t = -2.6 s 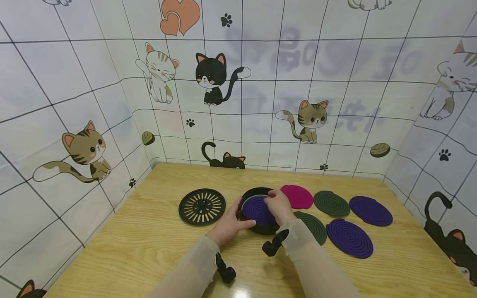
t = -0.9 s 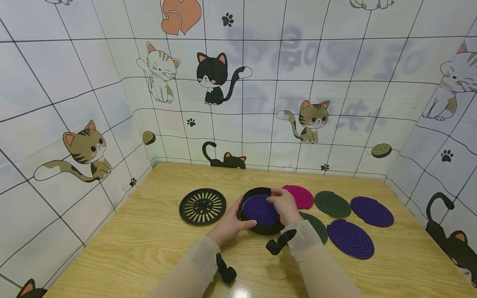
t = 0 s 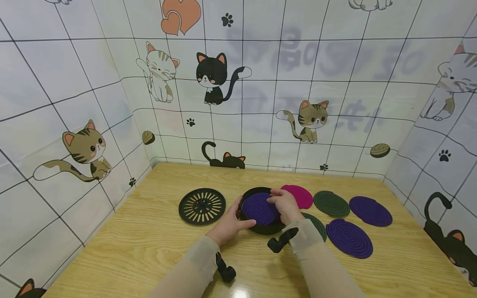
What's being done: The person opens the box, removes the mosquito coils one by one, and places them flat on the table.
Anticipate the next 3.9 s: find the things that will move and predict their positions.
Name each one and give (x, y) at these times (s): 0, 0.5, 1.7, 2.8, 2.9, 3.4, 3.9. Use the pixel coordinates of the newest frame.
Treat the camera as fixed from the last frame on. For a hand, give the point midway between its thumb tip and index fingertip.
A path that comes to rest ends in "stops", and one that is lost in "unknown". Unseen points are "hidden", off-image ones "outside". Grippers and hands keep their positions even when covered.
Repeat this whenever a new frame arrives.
purple mosquito coil: (261, 209) (261, 208) (261, 207) (261, 205) (261, 206) (273, 200) (303, 203)
right hand: (272, 196) (272, 197) (270, 198) (271, 196) (272, 195) (284, 192) (313, 196)

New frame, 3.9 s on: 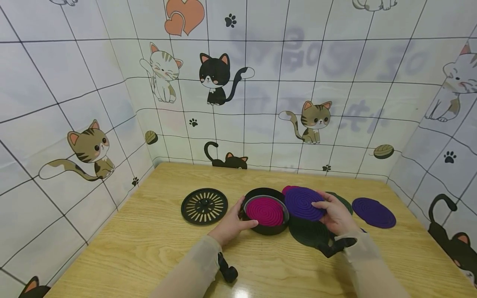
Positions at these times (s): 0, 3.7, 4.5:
purple mosquito coil: (306, 204) (401, 250) (401, 250)

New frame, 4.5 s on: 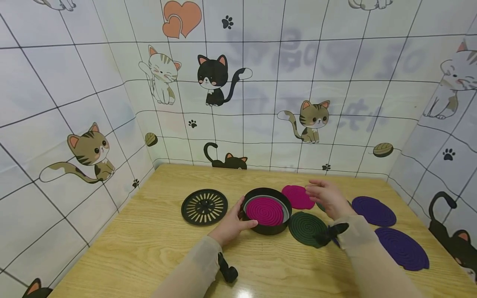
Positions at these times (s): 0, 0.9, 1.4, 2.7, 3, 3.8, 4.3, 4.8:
right hand: (311, 184) (274, 192) stops

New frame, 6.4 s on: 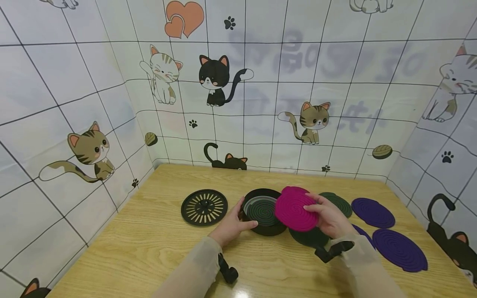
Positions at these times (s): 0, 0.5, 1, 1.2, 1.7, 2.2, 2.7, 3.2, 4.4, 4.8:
pink mosquito coil: (297, 209) (310, 232) (320, 256) (324, 266) (330, 277) (330, 278) (330, 279) (343, 272) stops
right hand: (306, 201) (316, 218) (324, 240) (326, 248) (330, 256) (330, 256) (332, 253) (305, 215) (274, 194) (275, 195)

